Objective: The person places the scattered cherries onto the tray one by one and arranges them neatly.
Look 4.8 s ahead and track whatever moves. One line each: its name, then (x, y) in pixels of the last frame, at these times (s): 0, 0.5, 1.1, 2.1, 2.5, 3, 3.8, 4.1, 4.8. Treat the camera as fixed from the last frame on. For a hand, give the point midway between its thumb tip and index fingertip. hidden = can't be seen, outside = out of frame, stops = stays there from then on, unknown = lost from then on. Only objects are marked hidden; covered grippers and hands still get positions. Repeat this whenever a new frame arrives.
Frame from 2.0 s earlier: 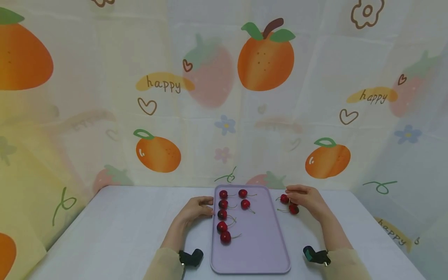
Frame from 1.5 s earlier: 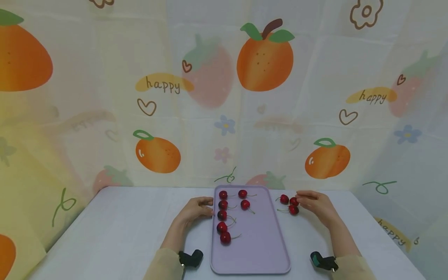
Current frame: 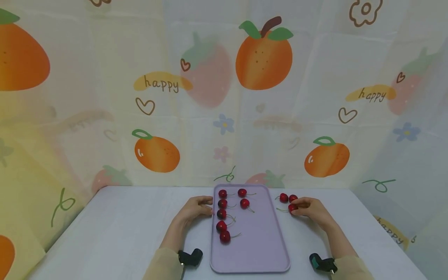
dark red cherry: (293, 208) (293, 209) (291, 204) (276, 200) (262, 202) (255, 207) (249, 217) stops
right hand: (287, 208) (287, 206) (284, 201) (270, 196) (258, 199) (250, 203) (244, 213) stops

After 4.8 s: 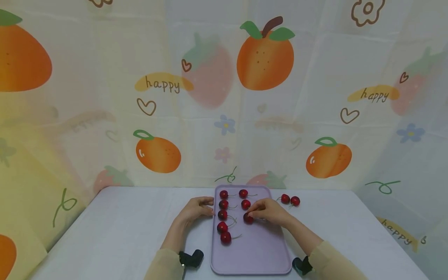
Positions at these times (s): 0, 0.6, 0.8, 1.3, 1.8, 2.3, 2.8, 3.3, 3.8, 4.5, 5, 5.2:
dark red cherry: (295, 201) (295, 201) (295, 201) (295, 201) (295, 201) (295, 201) (295, 202) (295, 202) (295, 201) (296, 197) (289, 191) (285, 190)
right hand: (244, 213) (246, 211) (246, 210) (258, 200) (283, 185) (292, 188) (291, 196) (291, 199) (291, 200) (291, 195) (285, 189) (282, 188)

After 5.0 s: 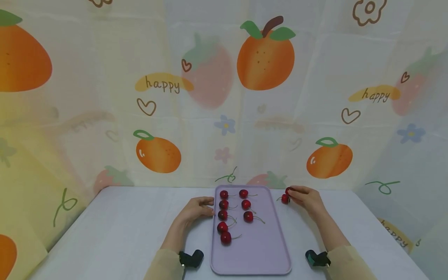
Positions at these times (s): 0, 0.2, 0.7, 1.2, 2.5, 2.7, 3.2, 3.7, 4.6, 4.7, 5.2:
dark red cherry: (289, 191) (285, 191) (273, 197) (263, 205) (253, 223) (252, 226) (251, 230) (253, 229) (257, 226) stops
right hand: (286, 189) (282, 188) (269, 193) (259, 202) (248, 220) (248, 222) (247, 224) (248, 222) (256, 211) (259, 209) (271, 201)

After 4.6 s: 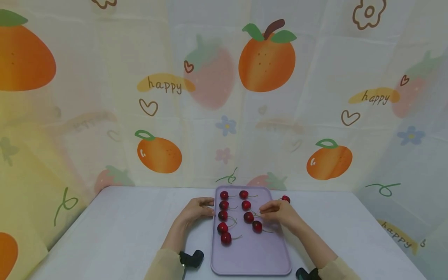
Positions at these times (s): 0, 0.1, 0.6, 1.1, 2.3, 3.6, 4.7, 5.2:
red cherry: (286, 200) (286, 200) (286, 200) (286, 200) (286, 199) (281, 197) (267, 218) (266, 226)
right hand: (256, 211) (259, 210) (271, 201) (281, 193) (278, 198) (274, 193) (263, 215) (261, 224)

